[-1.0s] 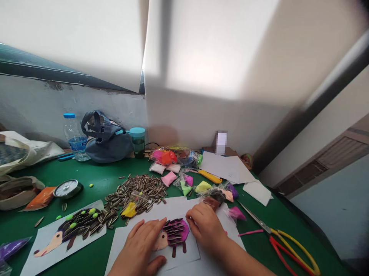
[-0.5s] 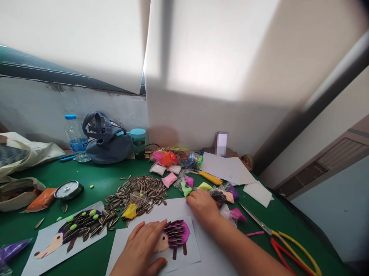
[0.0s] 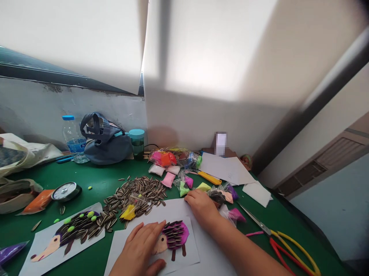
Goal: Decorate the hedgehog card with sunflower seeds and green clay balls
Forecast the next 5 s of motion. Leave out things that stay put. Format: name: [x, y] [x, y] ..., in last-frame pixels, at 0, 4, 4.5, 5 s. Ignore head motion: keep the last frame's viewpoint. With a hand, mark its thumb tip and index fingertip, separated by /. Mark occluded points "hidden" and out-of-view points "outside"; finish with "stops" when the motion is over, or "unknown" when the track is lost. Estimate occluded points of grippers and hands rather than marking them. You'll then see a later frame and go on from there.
right hand: [187, 200]/[185, 201] [220, 153]/[218, 153] [220, 152]/[218, 152] [194, 216]/[189, 215]

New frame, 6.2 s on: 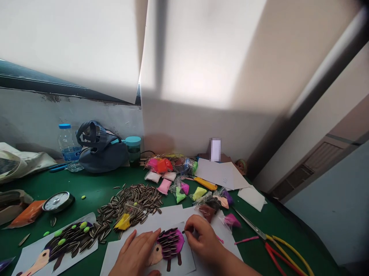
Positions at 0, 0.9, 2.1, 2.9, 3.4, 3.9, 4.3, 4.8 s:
striped sunflower seed: [184, 232] [184, 232] [182, 233] [182, 238] [182, 239] stops
right hand: [190, 234]/[187, 234] [191, 235]/[187, 234] [190, 234]/[187, 235] [191, 237]/[187, 240] [190, 238]/[187, 241] stops

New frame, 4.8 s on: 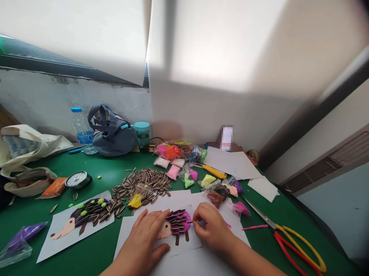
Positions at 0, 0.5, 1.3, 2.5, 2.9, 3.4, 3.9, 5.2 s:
left hand: [161, 242]/[170, 212] [161, 242]/[170, 212] [161, 242]/[170, 212] [163, 241]/[170, 214] [164, 240]/[170, 214] [161, 225]/[172, 217] stops
right hand: [199, 222]/[196, 224] [198, 221]/[196, 224] [193, 220]/[191, 223] [191, 213]/[186, 213] [177, 208]/[170, 211] [176, 210]/[169, 214] [183, 212]/[178, 215] [180, 205]/[179, 207]

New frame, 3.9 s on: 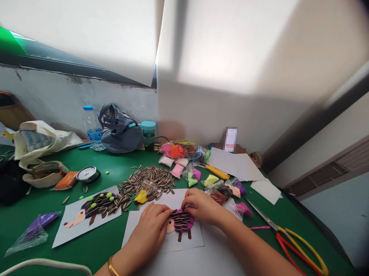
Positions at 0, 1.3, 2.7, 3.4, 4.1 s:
right hand: [186, 209]/[181, 211] [184, 202]/[182, 204] [182, 209]/[182, 212] [178, 183]/[174, 181] [190, 209]/[184, 210]

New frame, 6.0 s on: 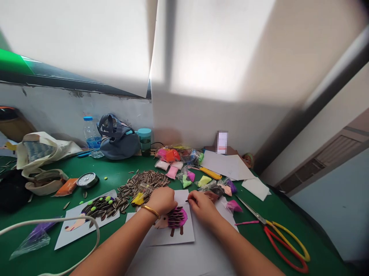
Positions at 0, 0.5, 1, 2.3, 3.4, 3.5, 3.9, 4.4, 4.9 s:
striped sunflower seed: [187, 201] [187, 201] [187, 201] [180, 200] [175, 205] [174, 205] [174, 207] stops
left hand: [174, 203]/[171, 203] [175, 205]/[172, 205] [174, 205]/[173, 205] [178, 200]/[178, 202] [165, 207]/[171, 209] stops
right hand: [191, 200]/[188, 201] [191, 200]/[188, 201] [191, 201]/[188, 202] [180, 203]/[180, 203] [179, 202]/[176, 204] [178, 202]/[176, 204] [178, 204]/[175, 207] [180, 205]/[177, 208] [180, 206]/[175, 210]

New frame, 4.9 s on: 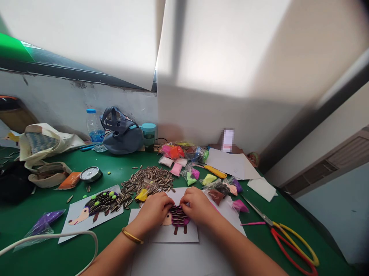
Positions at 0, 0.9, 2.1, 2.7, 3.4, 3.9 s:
striped sunflower seed: [174, 190] [174, 190] [174, 190] [174, 190] [174, 190] [186, 191]
right hand: [184, 204]/[179, 207] [182, 204]/[179, 207] [193, 206]/[190, 208] [190, 208]/[188, 209] [177, 192]/[176, 191] [189, 190]/[184, 189]

